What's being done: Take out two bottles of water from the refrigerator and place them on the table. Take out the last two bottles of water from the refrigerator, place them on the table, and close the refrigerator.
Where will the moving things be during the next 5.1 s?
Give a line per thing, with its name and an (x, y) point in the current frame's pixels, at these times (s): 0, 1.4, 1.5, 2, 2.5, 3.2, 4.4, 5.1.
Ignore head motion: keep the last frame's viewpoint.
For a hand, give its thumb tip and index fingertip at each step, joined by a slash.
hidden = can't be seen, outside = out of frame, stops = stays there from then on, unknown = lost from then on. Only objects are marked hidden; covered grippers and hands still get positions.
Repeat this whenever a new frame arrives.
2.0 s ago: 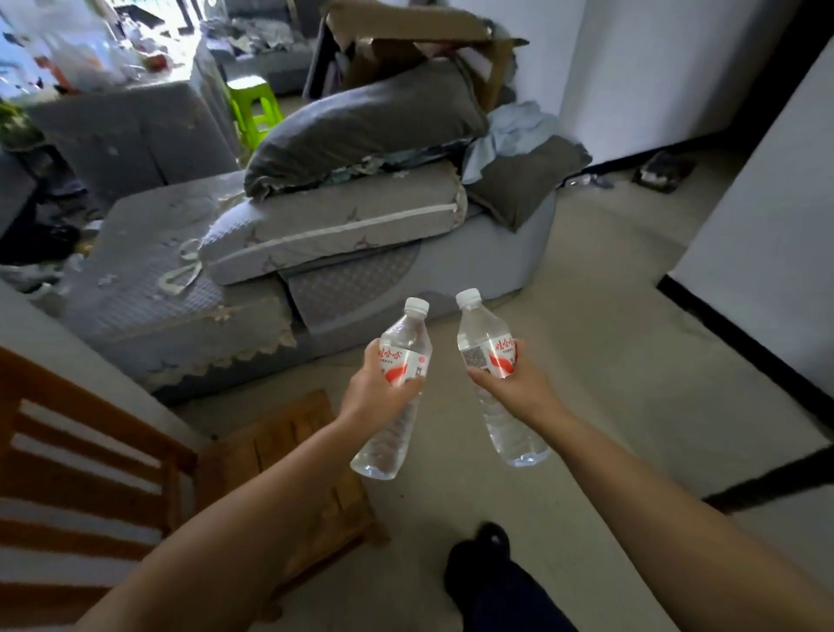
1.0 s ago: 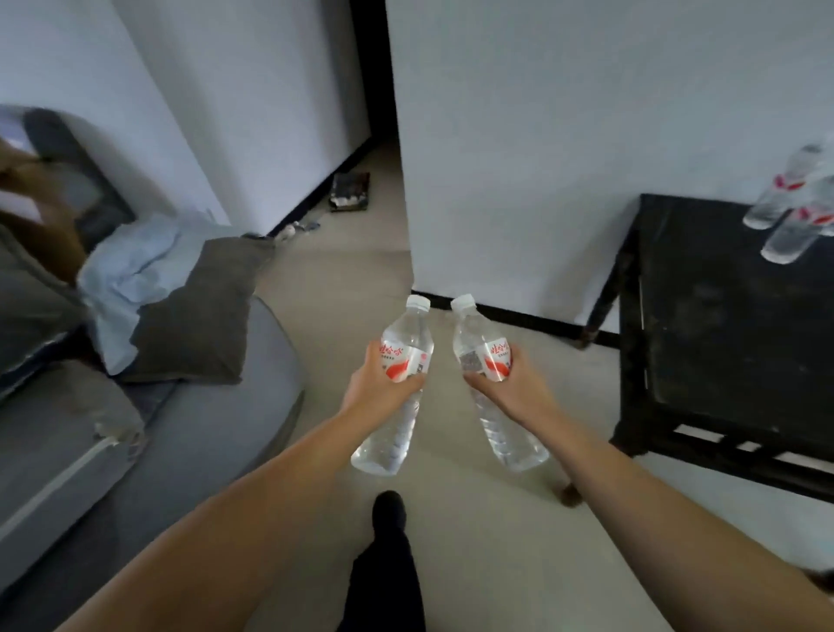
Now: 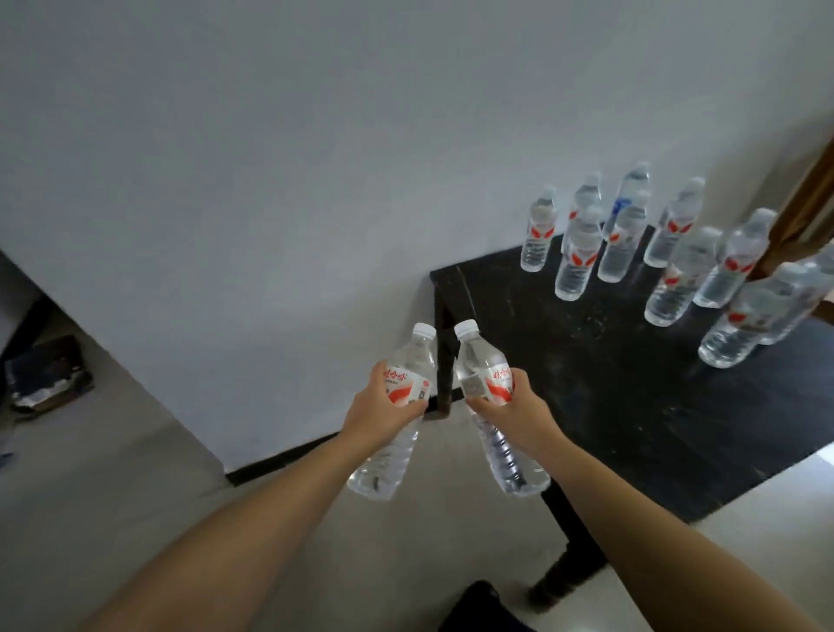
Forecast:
clear water bottle with red and white label: (397, 410) (626, 294) (626, 293) (626, 292) (626, 292) hidden hidden hidden
clear water bottle with red and white label: (498, 408) (691, 329) (691, 333) (691, 335) (691, 335) hidden hidden hidden
left hand: (428, 399)/(391, 358) (627, 309)/(632, 283) (627, 307)/(630, 285) (612, 306)/(603, 279) (472, 292)/(468, 292) (232, 303)/(229, 306) outside unknown
right hand: (467, 390)/(499, 374) (664, 332)/(709, 333) (664, 335)/(709, 338) (654, 366)/(696, 380) (536, 314)/(538, 315) (297, 292)/(299, 287) outside unknown

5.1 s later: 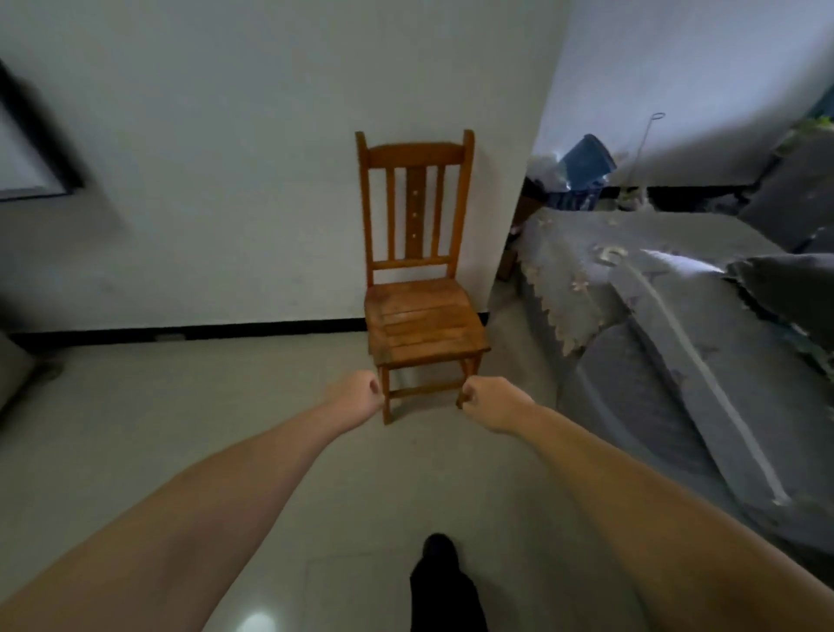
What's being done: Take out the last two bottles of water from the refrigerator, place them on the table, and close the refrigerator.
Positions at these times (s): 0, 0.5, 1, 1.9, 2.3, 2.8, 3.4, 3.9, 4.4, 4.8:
left hand: (385, 397)/(381, 401) (287, 336)/(280, 338) (116, 351)/(117, 354) outside outside outside outside outside outside outside
right hand: (466, 405)/(466, 401) (350, 309)/(343, 309) (188, 313)/(183, 313) outside outside outside outside outside outside outside

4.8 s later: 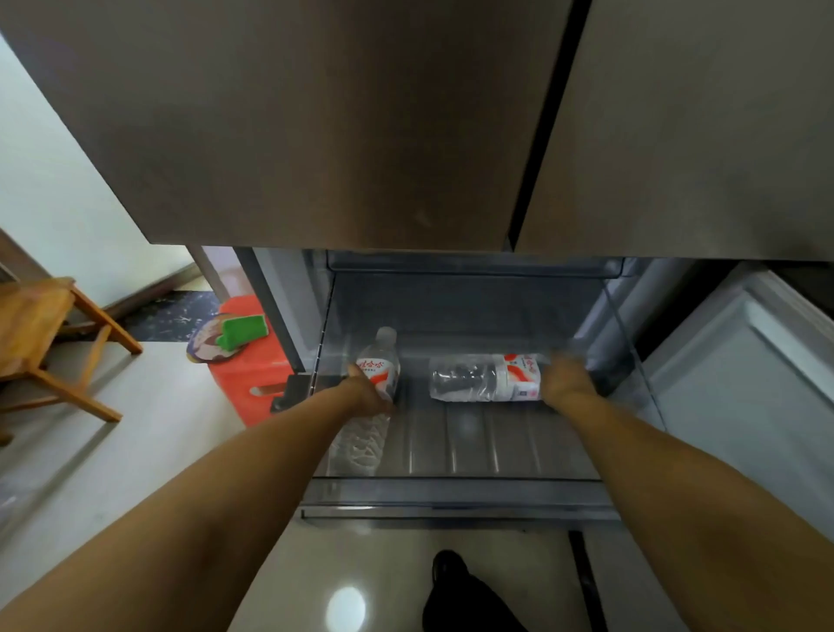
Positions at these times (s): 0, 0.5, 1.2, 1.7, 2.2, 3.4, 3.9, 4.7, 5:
clear water bottle with red and white label: (370, 404) (368, 405) (368, 406) (421, 382) (489, 460) outside hidden hidden hidden
clear water bottle with red and white label: (498, 378) (497, 407) (514, 409) (541, 394) (627, 503) hidden hidden hidden hidden
left hand: (391, 405)/(350, 361) (392, 409)/(352, 365) (398, 392)/(366, 376) (460, 359)/(440, 369) (531, 446)/(516, 432) unknown
right hand: (550, 372)/(556, 356) (486, 372)/(478, 378) (495, 392)/(545, 365) (524, 350)/(520, 361) (611, 438)/(626, 415) unknown

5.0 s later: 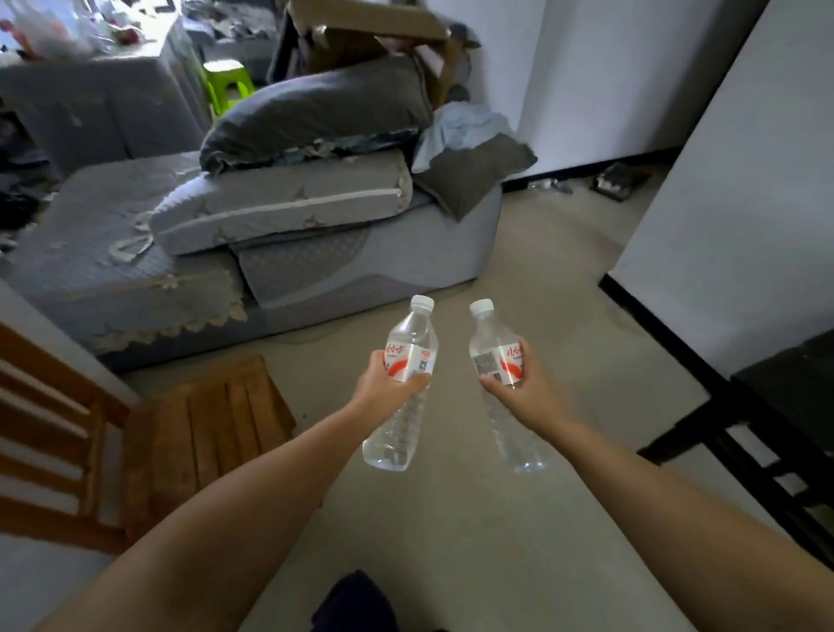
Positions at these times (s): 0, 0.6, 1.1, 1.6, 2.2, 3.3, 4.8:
clear water bottle with red and white label: (403, 383) (442, 256) (530, 231) (627, 213) (757, 208) outside outside
clear water bottle with red and white label: (506, 384) (517, 293) (590, 269) (681, 243) (780, 242) outside outside
left hand: (426, 374)/(402, 358) (459, 247)/(444, 237) (550, 221)/(542, 215) (650, 202)/(643, 195) (780, 190)/(779, 187) outside outside
right hand: (481, 379)/(501, 344) (496, 266)/(528, 259) (578, 235)/(614, 237) (676, 204)/(710, 211) (790, 197)/(831, 214) outside outside

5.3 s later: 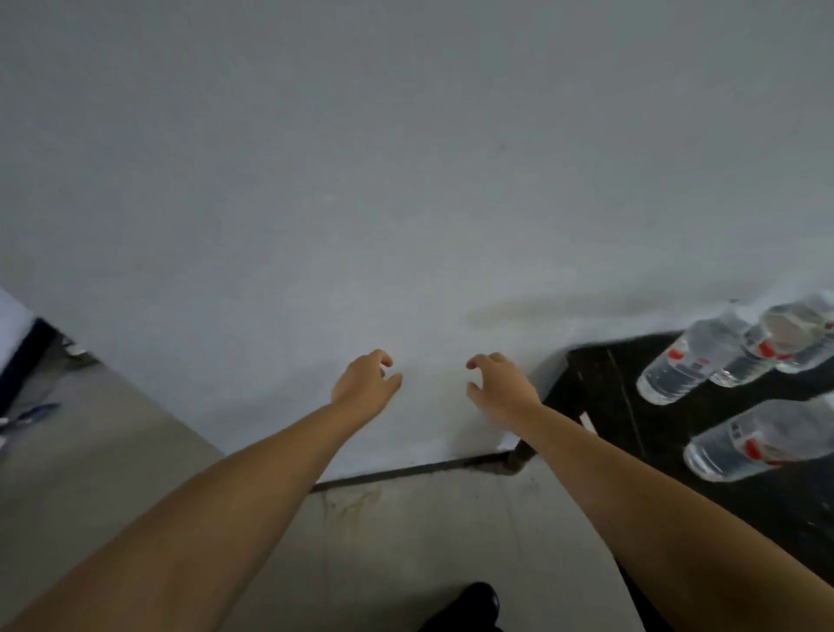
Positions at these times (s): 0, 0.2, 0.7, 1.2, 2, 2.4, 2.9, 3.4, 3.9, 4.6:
left hand: (398, 371)/(388, 362) (288, 403)/(278, 394) outside outside unknown
right hand: (468, 379)/(468, 362) (362, 399)/(364, 382) outside outside unknown

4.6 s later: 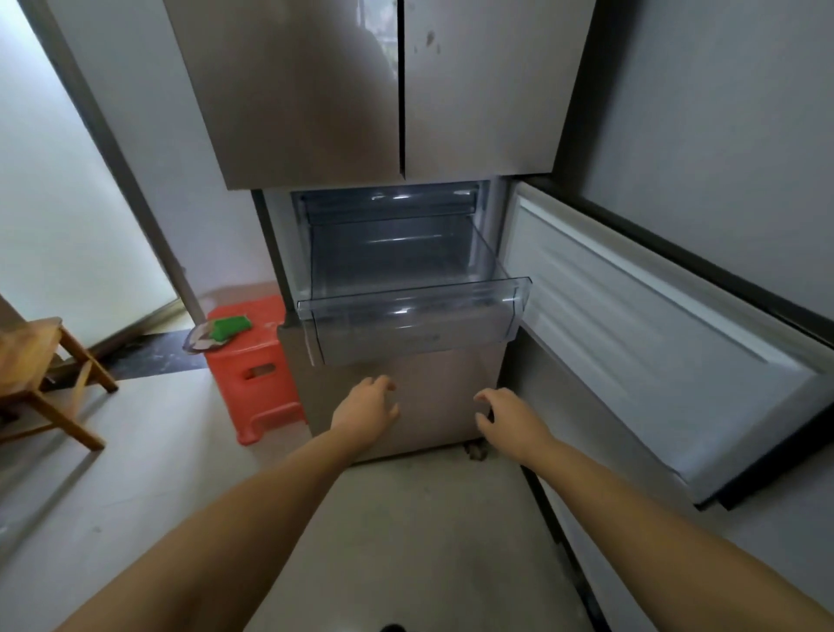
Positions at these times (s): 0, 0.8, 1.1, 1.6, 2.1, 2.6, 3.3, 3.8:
clear plastic refrigerator drawer: (407, 289) (410, 264) (401, 254) (392, 243) (381, 240) stops
refrigerator compartment door with white lining: (652, 339) (652, 339) (652, 339) (652, 339) (652, 339) (628, 316) (488, 337) (406, 270)
left hand: (398, 404)/(392, 384) (385, 357)/(377, 310) (375, 311)/(368, 278) (369, 282)/(365, 251) (475, 236)/(472, 228) (651, 245)/(657, 232) (495, 269)/(497, 243) (360, 287)/(366, 246)
right hand: (475, 413)/(475, 397) (448, 335)/(443, 300) (429, 301)/(426, 273) (418, 265)/(417, 242) (499, 229)/(498, 222) (697, 261)/(692, 278) (518, 283)/(510, 278) (404, 258)/(399, 238)

